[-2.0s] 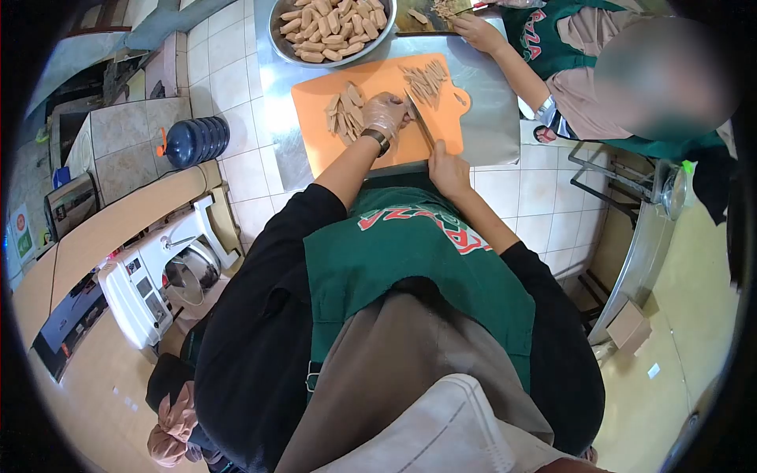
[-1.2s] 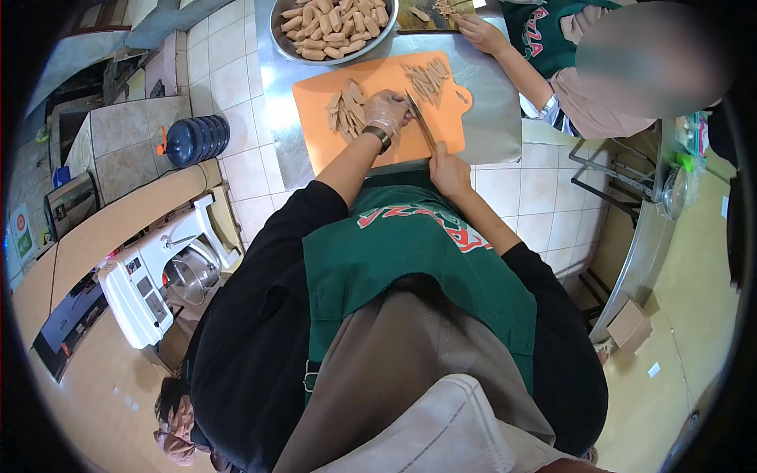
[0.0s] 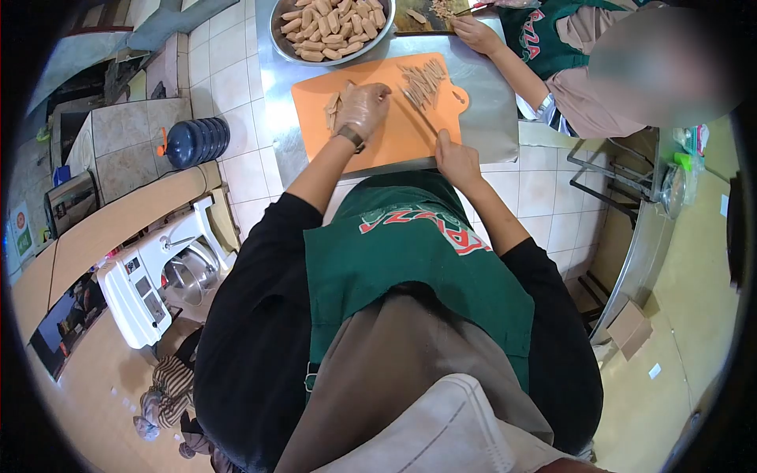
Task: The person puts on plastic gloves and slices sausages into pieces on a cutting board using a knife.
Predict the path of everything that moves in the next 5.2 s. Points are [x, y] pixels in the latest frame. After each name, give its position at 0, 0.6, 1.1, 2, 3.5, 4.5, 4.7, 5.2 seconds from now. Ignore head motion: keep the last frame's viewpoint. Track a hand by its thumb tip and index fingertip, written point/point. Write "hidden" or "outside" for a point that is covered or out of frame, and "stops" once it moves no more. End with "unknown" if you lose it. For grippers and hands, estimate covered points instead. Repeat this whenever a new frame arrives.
kitchen knife with black handle: [423, 118] [420, 98] [416, 125] [405, 111] [407, 119] [407, 122] [407, 119] [418, 110]
left hand: [384, 99]/[385, 93] [393, 107]/[389, 102] [395, 110]/[394, 105] [398, 109]/[396, 104] [398, 111]/[395, 108] [377, 94]/[376, 88] [357, 93]/[357, 87] [394, 95]/[399, 83]
right hand: [439, 144]/[446, 142] [433, 124]/[440, 120] [431, 153]/[437, 150] [414, 145]/[422, 141] [419, 152]/[426, 147] [425, 152]/[433, 149] [424, 148]/[431, 144] [430, 135]/[438, 132]

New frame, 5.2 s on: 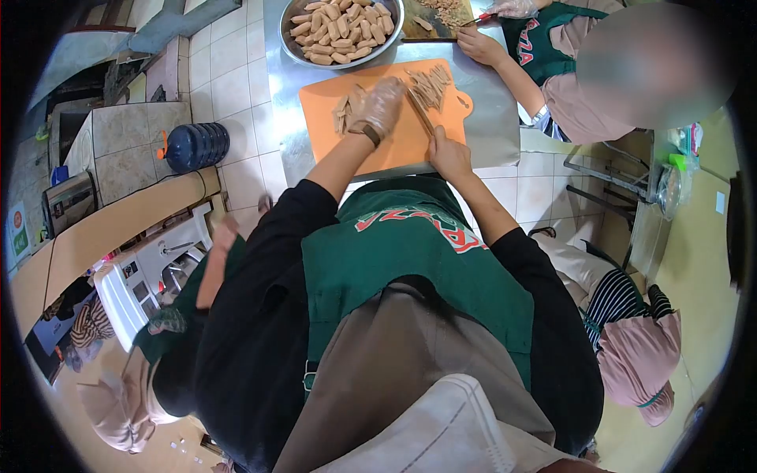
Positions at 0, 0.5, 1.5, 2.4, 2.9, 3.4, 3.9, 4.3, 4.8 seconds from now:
kitchen knife with black handle: [421, 115] [420, 123] [420, 124] [415, 124] [415, 134] [414, 138] [423, 117] [422, 121] [421, 125]
left hand: [398, 100]/[404, 89] [409, 118]/[405, 113] [407, 116]/[404, 112] [405, 115]/[402, 113] [401, 117]/[400, 114] [372, 99]/[374, 95] [403, 103]/[399, 102] [411, 111]/[406, 109] [408, 109]/[405, 106]
right hand: [432, 139]/[440, 136] [433, 153]/[440, 148] [431, 158]/[439, 153] [424, 156]/[432, 152] [424, 164]/[431, 160] [432, 166]/[438, 161] [434, 146]/[441, 142] [432, 151]/[439, 149] [431, 152]/[437, 148]

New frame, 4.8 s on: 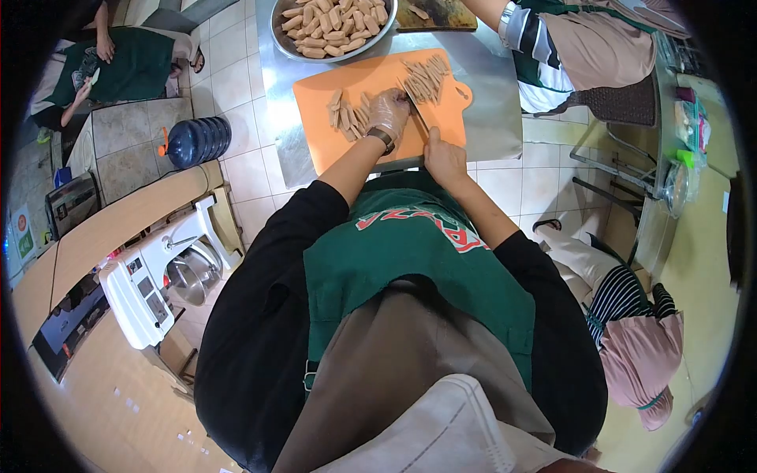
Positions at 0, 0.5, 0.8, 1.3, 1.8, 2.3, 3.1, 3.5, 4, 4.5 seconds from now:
kitchen knife with black handle: [419, 116] [423, 117] [417, 111] [420, 123] [412, 126] [416, 110] [416, 112] [415, 111] [420, 122] [409, 102]
left hand: [404, 100]/[402, 97] [406, 100]/[405, 100] [403, 99]/[402, 98] [399, 98]/[401, 96] [370, 97]/[373, 88] [396, 96]/[392, 92] [406, 100]/[396, 94] [405, 97]/[396, 96] [403, 99]/[397, 95] [398, 97]/[397, 95]

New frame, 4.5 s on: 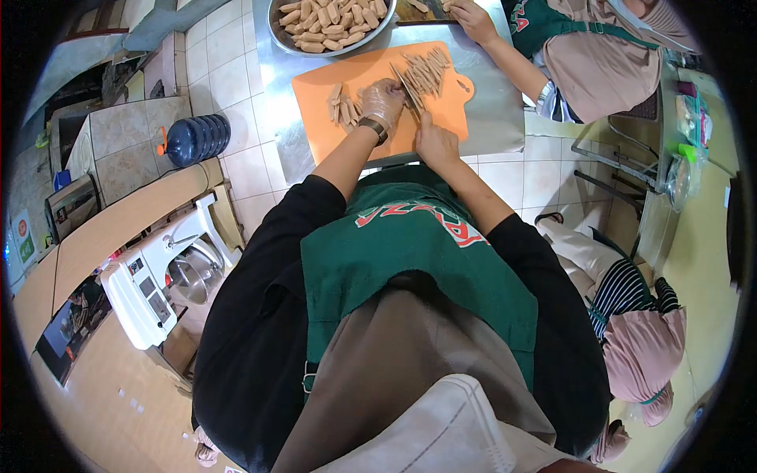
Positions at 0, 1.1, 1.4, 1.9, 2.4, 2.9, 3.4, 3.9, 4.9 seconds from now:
kitchen knife with black handle: [410, 95] [413, 108] [420, 112] [413, 103] [415, 103] [402, 109] stops
left hand: [399, 90]/[398, 88] [395, 90]/[394, 88] [396, 89]/[398, 85] [404, 204]/[419, 190] [393, 224]/[409, 203] [365, 260]/[359, 266] [397, 252]/[395, 246] [424, 261]/[397, 227] [495, 235]/[481, 202]
right hand: [419, 128]/[427, 124] [423, 139]/[432, 137] [433, 144]/[440, 140] [430, 131]/[436, 125] [422, 126]/[426, 108] [300, 214]/[286, 198] [307, 293]/[296, 280] [400, 215]/[386, 208] [516, 206]/[492, 195]

